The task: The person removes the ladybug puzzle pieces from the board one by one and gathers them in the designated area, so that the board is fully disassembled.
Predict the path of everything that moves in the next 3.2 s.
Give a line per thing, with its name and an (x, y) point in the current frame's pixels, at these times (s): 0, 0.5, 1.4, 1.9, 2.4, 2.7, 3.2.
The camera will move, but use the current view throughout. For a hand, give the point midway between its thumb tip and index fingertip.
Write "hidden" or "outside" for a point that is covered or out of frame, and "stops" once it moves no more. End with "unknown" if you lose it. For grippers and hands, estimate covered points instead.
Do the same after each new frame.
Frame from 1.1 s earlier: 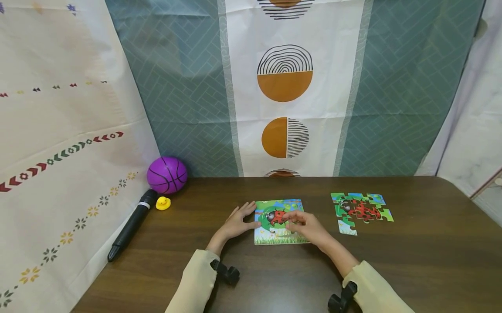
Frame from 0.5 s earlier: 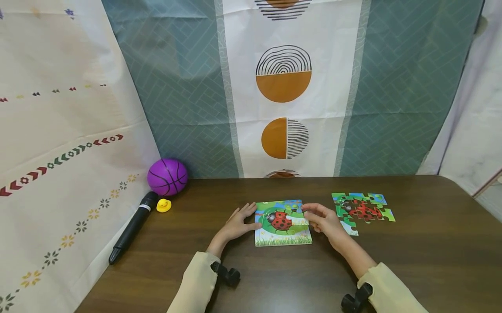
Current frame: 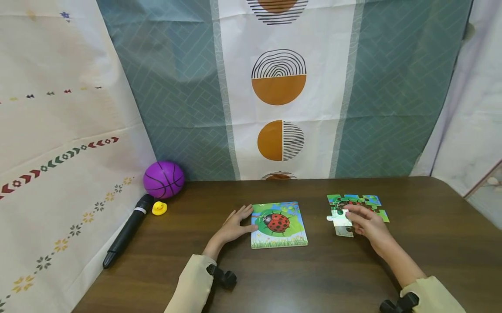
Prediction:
green and white puzzle piece: (340, 217) (368, 228) (362, 233) stops
right hand: (342, 211) (370, 218) (366, 225) (366, 227) (366, 225) (343, 221) (294, 230)

